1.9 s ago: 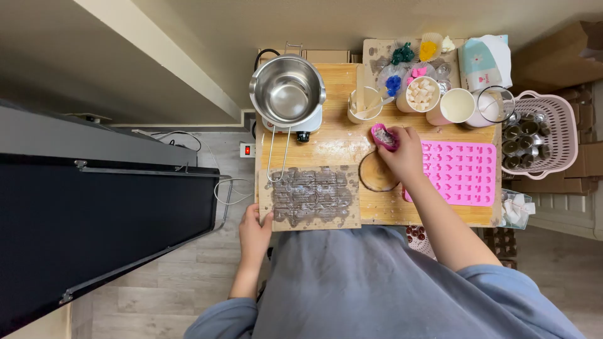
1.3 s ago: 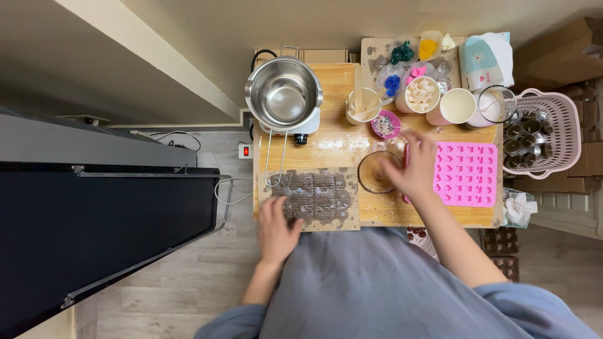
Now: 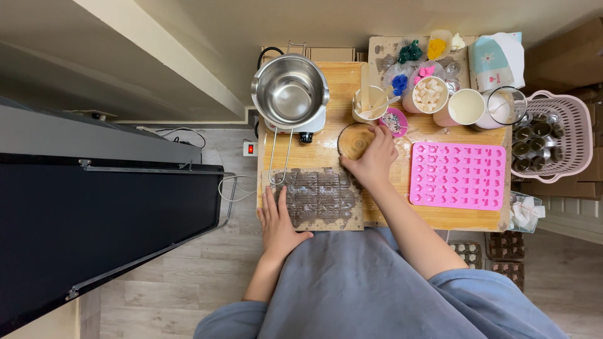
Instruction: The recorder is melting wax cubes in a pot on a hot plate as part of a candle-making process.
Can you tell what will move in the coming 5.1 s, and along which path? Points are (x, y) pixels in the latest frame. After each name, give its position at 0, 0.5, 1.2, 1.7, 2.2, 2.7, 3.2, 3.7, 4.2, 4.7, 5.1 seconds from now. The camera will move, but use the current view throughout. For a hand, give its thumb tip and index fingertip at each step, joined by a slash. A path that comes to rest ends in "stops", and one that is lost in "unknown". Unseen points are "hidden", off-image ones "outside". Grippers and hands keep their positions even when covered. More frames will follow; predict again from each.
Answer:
wax-stained cardboard sheet: (316, 199) (317, 200) (358, 197) (368, 196) (372, 195) (380, 194) (337, 177) stops
pink silicone mold: (457, 176) (457, 176) (457, 176) (450, 173) (475, 176) (491, 194) (397, 187) (381, 193) stops
left hand: (312, 235)/(281, 187) (307, 235)/(273, 189) (337, 231)/(314, 186) (345, 228)/(322, 186) (349, 228)/(327, 184) (359, 227)/(333, 181) (333, 181)/(343, 182) (337, 199)/(332, 193) (332, 199)/(329, 196) (330, 198)/(325, 195) (329, 196)/(321, 194)
right hand: (343, 158)/(374, 127) (356, 169)/(385, 147) (476, 188)/(504, 174) (478, 179)/(498, 175) (515, 183)/(521, 177) (531, 197)/(533, 188) (437, 193)/(434, 187) (414, 196)/(412, 197) (412, 199)/(416, 201) (410, 200)/(417, 200) (407, 198)/(419, 203)

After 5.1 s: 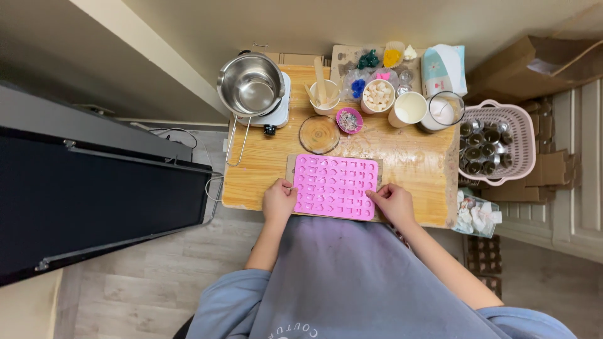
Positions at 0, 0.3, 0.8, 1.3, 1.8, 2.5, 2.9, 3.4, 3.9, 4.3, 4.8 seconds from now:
paper cup for wax cubes: (378, 96) (378, 96) (378, 96) (358, 101) (290, 117) (280, 77) (270, 79) (275, 84) (265, 83) (264, 62) (264, 65)
steel melting pot with wire handle: (251, 85) (251, 85) (251, 85) (251, 85) (251, 85) (251, 85) (263, 94) stops
left hand: (296, 190)/(289, 187) (293, 185)/(282, 183) (306, 174)/(297, 160) (274, 171)/(269, 157) (315, 155)/(301, 115) (282, 156)/(269, 146) (288, 158)/(291, 159) stops
right hand: (368, 193)/(380, 199) (374, 188)/(379, 198) (368, 127)/(380, 87) (361, 123)/(381, 90) (309, 154)/(324, 100) (311, 107)/(305, 64) (303, 104)/(290, 68) (310, 102)/(288, 71) (295, 87)/(275, 74) (281, 86)/(261, 73) (279, 88)/(260, 75)

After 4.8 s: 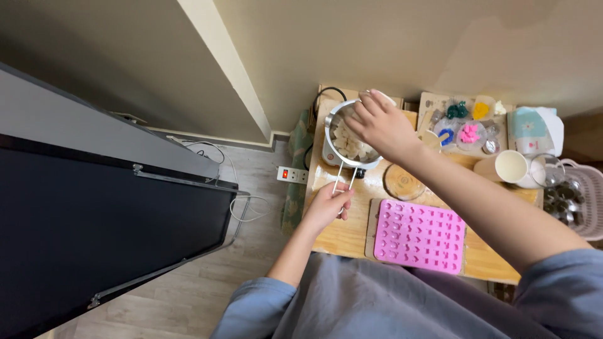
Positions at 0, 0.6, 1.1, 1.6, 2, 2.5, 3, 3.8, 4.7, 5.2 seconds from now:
paper cup for wax cubes: (374, 105) (399, 127) (527, 148) (492, 153) (492, 160) stops
steel melting pot with wire handle: (356, 134) (363, 134) (380, 133) (389, 134) (382, 135) (375, 133) (373, 135) (371, 136) (368, 137) (366, 138)
right hand: (367, 125)/(350, 109) (393, 146)/(402, 106) (481, 157)/(533, 142) (457, 162)/(504, 147) (455, 170)/(512, 148) (364, 182)/(379, 179) (362, 177)/(359, 186) stops

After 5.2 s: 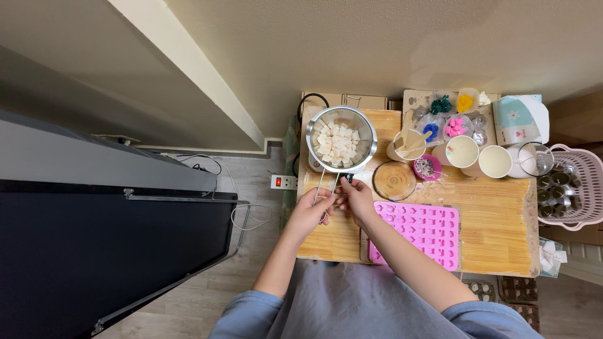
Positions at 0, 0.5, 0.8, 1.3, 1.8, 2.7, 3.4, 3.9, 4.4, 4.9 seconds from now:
wooden stirring stick: (406, 130) (406, 130) (406, 130) (406, 130) (406, 135) (407, 135) (420, 122) (367, 135) (349, 134) (358, 141)
left hand: (332, 198)/(333, 197) (330, 197)/(331, 197) (329, 196)/(330, 196) (328, 191)/(329, 191) (328, 192)/(329, 192) (403, 219)/(398, 199) (335, 195)/(324, 182) (332, 187)/(332, 184) (325, 175)/(340, 191) (324, 177)/(338, 195)
right hand: (343, 178)/(344, 186) (346, 184)/(342, 192) (396, 180)/(395, 183) (407, 121)/(404, 99) (416, 132)/(416, 129) (415, 151)/(417, 130) (459, 119)/(449, 121) (385, 141)/(382, 131) (371, 142)/(372, 139) (379, 145)/(381, 146)

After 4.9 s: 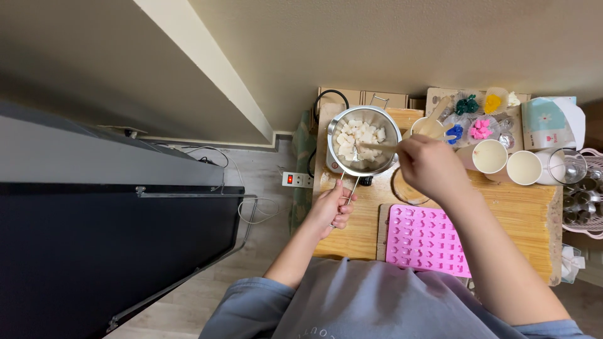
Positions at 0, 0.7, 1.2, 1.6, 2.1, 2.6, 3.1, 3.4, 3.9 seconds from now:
wooden stirring stick: (380, 147) (380, 149) (376, 147) (374, 148) (372, 147) (386, 139) (372, 161) (380, 146) (379, 141)
right hand: (401, 152)/(403, 153) (399, 155)/(401, 155) (396, 155)/(398, 154) (395, 154)/(396, 154) (395, 153)/(395, 150) (406, 145)/(408, 145) (393, 165)/(394, 161) (404, 152)/(404, 150) (405, 146)/(403, 145)

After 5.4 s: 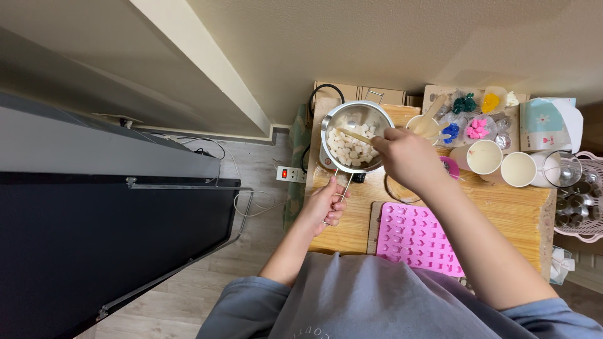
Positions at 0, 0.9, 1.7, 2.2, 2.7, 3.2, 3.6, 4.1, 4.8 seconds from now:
wooden stirring stick: (357, 137) (359, 152) (377, 161) (382, 148) (374, 140) (364, 151) (365, 153) (380, 132) (359, 130)
right hand: (384, 153)/(375, 143) (377, 162)/(379, 160) (390, 167)/(392, 163) (405, 159)/(394, 148) (391, 141)/(388, 137) (382, 151)/(382, 148) (385, 151)/(387, 149) (386, 133)/(387, 130) (382, 139)/(380, 133)

